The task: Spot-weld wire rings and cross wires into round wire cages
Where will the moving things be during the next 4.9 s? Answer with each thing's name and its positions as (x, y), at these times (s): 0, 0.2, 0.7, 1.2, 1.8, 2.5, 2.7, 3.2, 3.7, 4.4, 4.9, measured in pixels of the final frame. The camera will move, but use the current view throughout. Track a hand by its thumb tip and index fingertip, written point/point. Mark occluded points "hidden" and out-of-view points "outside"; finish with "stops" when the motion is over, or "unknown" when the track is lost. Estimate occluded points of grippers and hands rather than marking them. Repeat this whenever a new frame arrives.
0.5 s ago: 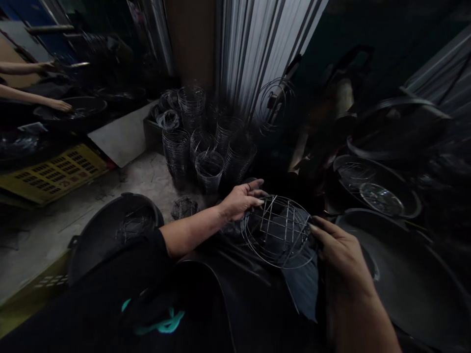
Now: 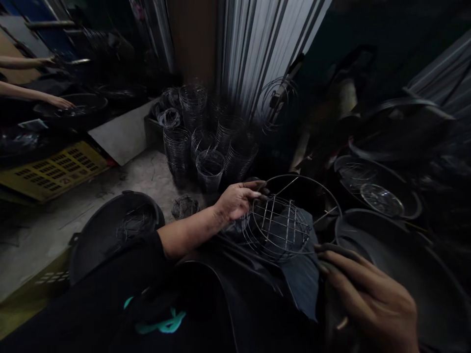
round wire cage: (277, 227) (278, 227) (278, 227) (275, 226) (276, 228) (277, 226) (277, 226) (276, 227) (267, 223) (285, 224) (284, 223)
thin wire ring: (296, 215) (288, 220) (282, 224) (278, 224) (280, 224) (281, 222) (281, 223) (279, 225) hidden hidden hidden
left hand: (259, 193)/(267, 184) (260, 204)/(267, 188) (264, 201)/(272, 184) (265, 202)/(267, 186) (262, 202)/(264, 187) (264, 200)/(269, 183) (263, 201)/(269, 184) (264, 204)/(273, 192) (265, 208)/(264, 189) (279, 226)/(284, 196) (278, 226)/(281, 195)
right hand: (320, 258)/(317, 253) (316, 235)/(326, 230) (309, 227)/(310, 219) (305, 230)/(307, 222) (304, 229)/(309, 222) (308, 232)/(312, 224) (307, 232)/(312, 224) (301, 234)/(309, 224) (293, 242)/(293, 227) (357, 348)/outside (367, 342)/(367, 345)

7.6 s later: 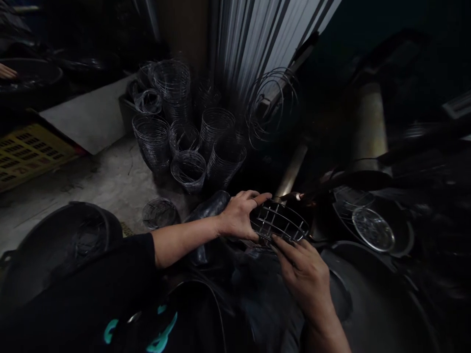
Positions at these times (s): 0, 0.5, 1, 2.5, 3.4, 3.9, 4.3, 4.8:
round wire cage: (280, 224) (289, 209) (288, 203) (282, 221) (286, 202) (285, 197) (271, 219) (271, 231)
bunch of short wire pieces: (274, 242) (288, 220) (299, 207) (280, 238) (295, 210) (283, 237) (254, 259) (226, 268)
left hand: (268, 243)/(271, 195) (275, 222)/(280, 180) (280, 209)/(282, 171) (265, 235)/(271, 192) (276, 210)/(275, 173) (269, 212)/(258, 170) (252, 233)/(257, 188) (254, 244)/(262, 199)
right hand: (280, 246)/(271, 237) (290, 222)/(284, 215) (301, 211)/(299, 201) (286, 242)/(276, 233) (298, 209)/(295, 201) (279, 240)/(284, 220) (253, 272)/(248, 256) (231, 270)/(219, 259)

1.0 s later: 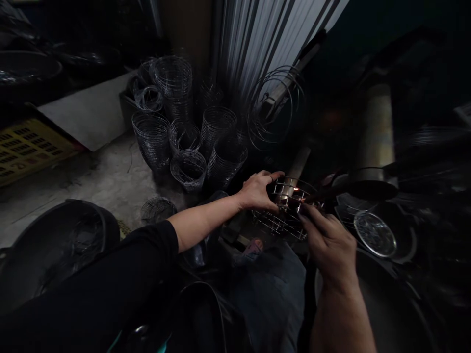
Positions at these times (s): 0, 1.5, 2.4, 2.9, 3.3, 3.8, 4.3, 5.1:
round wire cage: (290, 207) (283, 225) (288, 205) (287, 200) (272, 223) (271, 235) (267, 243) (293, 219)
bunch of short wire pieces: (302, 211) (281, 243) (297, 214) (284, 242) (254, 266) (225, 274) (260, 268) (285, 232)
left hand: (281, 213)/(284, 173) (265, 239)/(272, 195) (277, 213)/(277, 174) (270, 215)/(259, 171) (252, 237)/(258, 190) (254, 248)/(263, 201) (253, 258)/(262, 208) (276, 231)/(283, 187)
right hand: (303, 216)/(302, 205) (287, 248)/(277, 237) (301, 214)/(298, 205) (279, 245)/(286, 224) (253, 280)/(248, 262) (230, 276)/(218, 264) (264, 272)/(256, 263) (293, 236)/(283, 227)

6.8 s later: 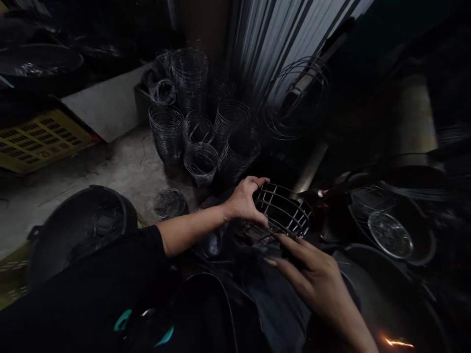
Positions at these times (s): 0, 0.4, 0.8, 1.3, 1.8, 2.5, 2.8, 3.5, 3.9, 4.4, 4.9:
round wire cage: (283, 213) (267, 234) (266, 248) (279, 243) (290, 231) (284, 233) (291, 225) (305, 205) (305, 198) (306, 192) (286, 213)
bunch of short wire pieces: (271, 245) (275, 270) (279, 294) (272, 262) (255, 272) (283, 250) (289, 240) (306, 216) (309, 204) (303, 232) (270, 246)
left hand: (269, 227)/(271, 181) (262, 252)/(269, 199) (251, 255)/(274, 214) (262, 252)/(280, 210) (276, 247)/(284, 198) (266, 248)/(281, 202) (272, 239)/(284, 193) (288, 217)/(295, 174) (292, 207)/(296, 167) (289, 203)/(283, 158) (267, 231)/(275, 180)

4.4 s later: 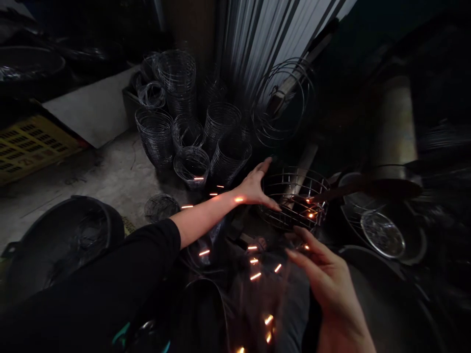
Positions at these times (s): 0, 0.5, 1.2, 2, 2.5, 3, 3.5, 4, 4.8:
round wire cage: (296, 198) (275, 222) (287, 229) (297, 212) (297, 205) (296, 198) (288, 201) (291, 198) (274, 235)
bunch of short wire pieces: (293, 241) (256, 263) (281, 244) (295, 225) (317, 215) (292, 240) (267, 265) (266, 279) (268, 251)
left hand: (279, 210)/(273, 163) (256, 242)/(263, 187) (271, 247)/(280, 196) (285, 225)/(289, 180) (290, 210)/(293, 171) (287, 210)/(282, 163) (269, 210)/(263, 183) (271, 211)/(262, 183) (257, 247)/(265, 202)
right hand: (291, 247)/(294, 227) (262, 263)/(252, 252) (286, 250)/(277, 236) (299, 225)/(294, 219) (316, 221)/(319, 208) unknown

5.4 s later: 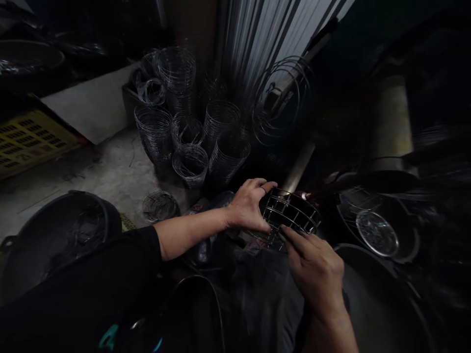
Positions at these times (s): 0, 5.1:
round wire cage: (290, 220) (236, 261)
right hand: (289, 235)/(281, 227) outside

